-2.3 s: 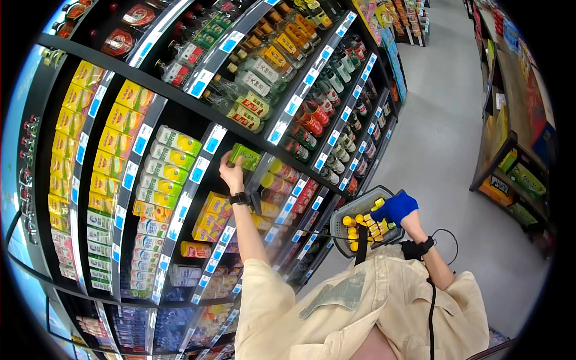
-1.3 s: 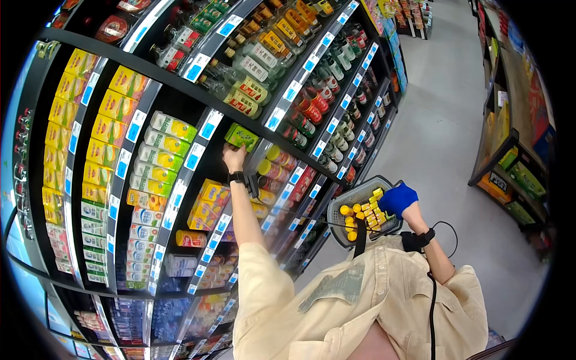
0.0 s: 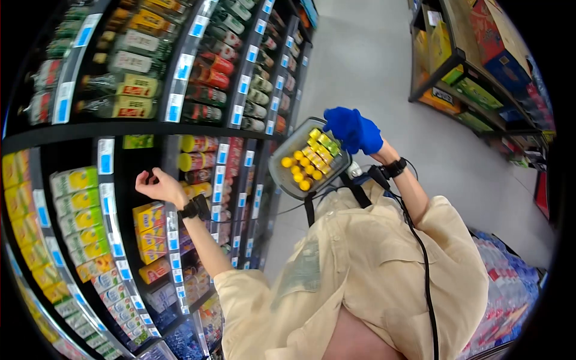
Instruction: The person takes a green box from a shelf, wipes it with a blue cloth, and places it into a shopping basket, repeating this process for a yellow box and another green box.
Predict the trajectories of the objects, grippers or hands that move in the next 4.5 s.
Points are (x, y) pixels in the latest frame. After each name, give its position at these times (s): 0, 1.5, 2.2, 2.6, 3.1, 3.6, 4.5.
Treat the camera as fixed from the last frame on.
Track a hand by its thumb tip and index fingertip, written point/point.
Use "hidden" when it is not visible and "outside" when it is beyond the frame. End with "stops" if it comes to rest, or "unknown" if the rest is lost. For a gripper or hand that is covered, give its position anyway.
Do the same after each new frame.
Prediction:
green drink carton: (334, 149) (335, 156) (327, 162) (325, 194) (325, 197) (316, 176) (284, 244)
blue cloth: (353, 130) (373, 161) (362, 167) (350, 177) (343, 189) (325, 174) (315, 236)
left hand: (154, 169)/(145, 173) (334, 156)/(332, 149) (327, 162)/(321, 155) (314, 190)/(310, 184) (288, 192)/(286, 175) (325, 203)/(282, 184) (307, 273)/(262, 284)
right hand: (350, 114)/(333, 115) (367, 166)/(369, 162) (363, 176)/(365, 168) (365, 190)/(360, 179) (335, 187)/(326, 188) (325, 192)/(322, 192) (298, 240)/(291, 236)

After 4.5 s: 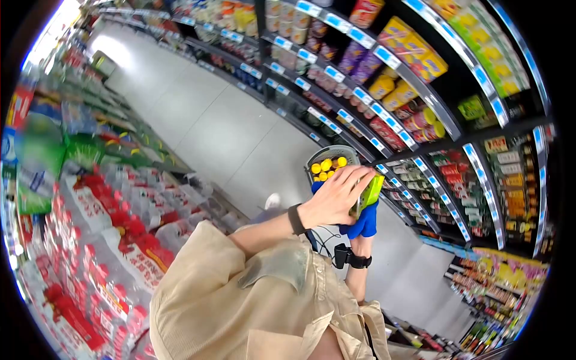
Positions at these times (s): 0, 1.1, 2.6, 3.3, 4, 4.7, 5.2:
green drink carton: (369, 193) (310, 191) (309, 190) (301, 201) (295, 180) (298, 195) (292, 182)
blue cloth: (362, 221) (324, 216) (321, 207) (320, 215) (298, 210) (307, 215) (303, 198)
left hand: (353, 216)/(373, 173) (303, 212)/(289, 158) (308, 215)/(305, 163) (295, 230)/(298, 158) (289, 203)/(292, 158) (288, 221)/(302, 182) (286, 206)/(292, 165)
right hand: (369, 208)/(362, 194) (313, 196)/(320, 175) (338, 186)/(324, 182) (318, 194)/(302, 180) (288, 201)/(293, 185) (295, 200)/(306, 166) (303, 182)/(299, 173)

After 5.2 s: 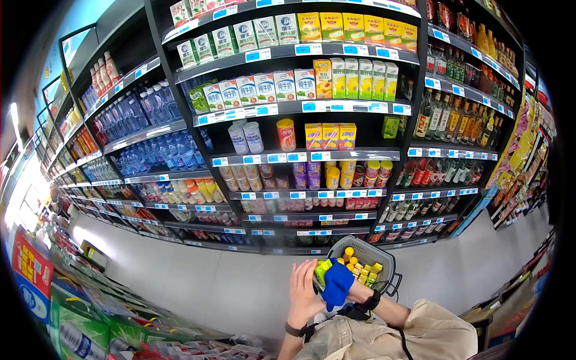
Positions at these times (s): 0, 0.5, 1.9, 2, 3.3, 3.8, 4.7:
green drink carton: (323, 273) (319, 273) (320, 280) (315, 278) (325, 281) (334, 284) (317, 278)
left hand: (331, 290)/(316, 261) (327, 286)/(306, 261) (334, 294)/(306, 264) (330, 291)/(301, 264) (338, 297)/(313, 267) (343, 299)/(333, 268) (334, 289)/(314, 267)
right hand: (330, 273)/(323, 271) (328, 281)/(321, 277) (318, 271)/(308, 271) (317, 273)/(307, 272) (335, 262)/(317, 265) (335, 281)/(325, 271) (329, 288)/(316, 287)

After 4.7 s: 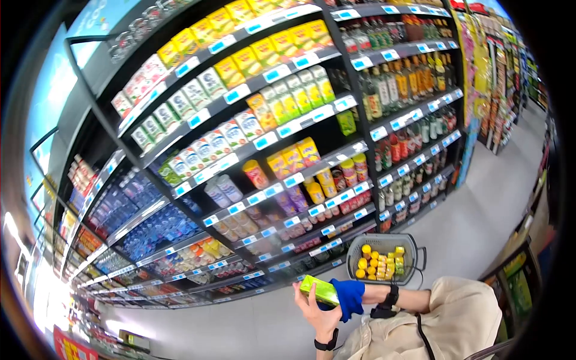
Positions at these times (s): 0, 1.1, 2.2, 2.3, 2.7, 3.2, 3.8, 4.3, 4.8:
green drink carton: (320, 291) (314, 289) (330, 283) (335, 283) (356, 250) (392, 212) (345, 133) (349, 124) (352, 123)
blue cloth: (348, 297) (343, 280) (349, 266) (348, 262) (380, 256) (411, 224) (438, 210) (447, 206) (438, 207)
left hand: (341, 295)/(312, 283) (303, 298)/(300, 290) (336, 294)/(314, 281) (342, 292)/(320, 282) (364, 262)/(347, 250) (389, 227)/(380, 212) (345, 143)/(333, 132) (349, 130)/(340, 121) (351, 132)/(344, 110)
right hand: (337, 296)/(325, 298) (331, 288)/(317, 264) (338, 273)/(337, 269) (342, 272)/(339, 265) (370, 259)/(369, 258) (400, 225)/(401, 225) (434, 205)/(433, 207) (443, 202)/(441, 206) (433, 207)/(431, 208)

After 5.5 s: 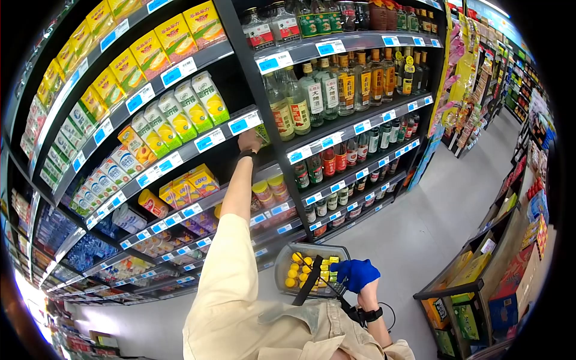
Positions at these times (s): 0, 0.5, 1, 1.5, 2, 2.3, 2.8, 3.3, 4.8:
green drink carton: (334, 279) (334, 279) (334, 279) (334, 279) (334, 279) (334, 279) (334, 279) (336, 277) (306, 287)
blue cloth: (356, 274) (353, 272) (369, 267) (380, 270) (382, 279) (378, 285) (368, 304) (358, 314) (315, 278)
left hand: (261, 139)/(253, 124) (258, 150)/(242, 136) (247, 186)/(247, 177) (297, 238)/(298, 237) (311, 267)/(312, 266) (321, 278)/(324, 275) (326, 277)/(329, 273) (329, 279)/(335, 274) (292, 278)/(295, 269)
right hand: (350, 267)/(346, 272) (352, 266)/(346, 262) (375, 258)/(370, 253) (392, 271)/(384, 265) (391, 280)/(384, 276) (391, 288)/(383, 285) (377, 304)/(374, 306) (365, 312)/(362, 316) (308, 277)/(299, 281)

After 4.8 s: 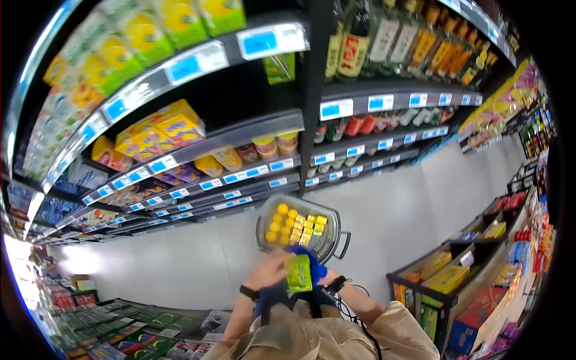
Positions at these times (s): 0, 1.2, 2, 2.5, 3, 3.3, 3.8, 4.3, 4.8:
green drink carton: (299, 273) (215, 335) (213, 321) (192, 337) (201, 342) (196, 339) (170, 333) (184, 329) (198, 332)
blue cloth: (311, 264) (219, 302) (235, 322) (232, 324) (238, 330) (216, 343) (221, 336) (209, 338) (218, 343)
left hand: (287, 267)/(292, 256) (223, 337)/(190, 323) (214, 353)/(191, 345) (209, 347)/(172, 342) (223, 354)/(181, 347) (224, 351)/(179, 345) (196, 345)/(140, 325) (204, 338)/(151, 326) (218, 344)/(170, 326)
right hand: (304, 261)/(291, 263) (214, 311)/(209, 295) (225, 319)/(220, 314) (224, 327)/(220, 316) (222, 328)/(213, 310) (200, 343)/(190, 323) (199, 342)/(196, 323) (199, 341)/(193, 336) (209, 345)/(211, 347)

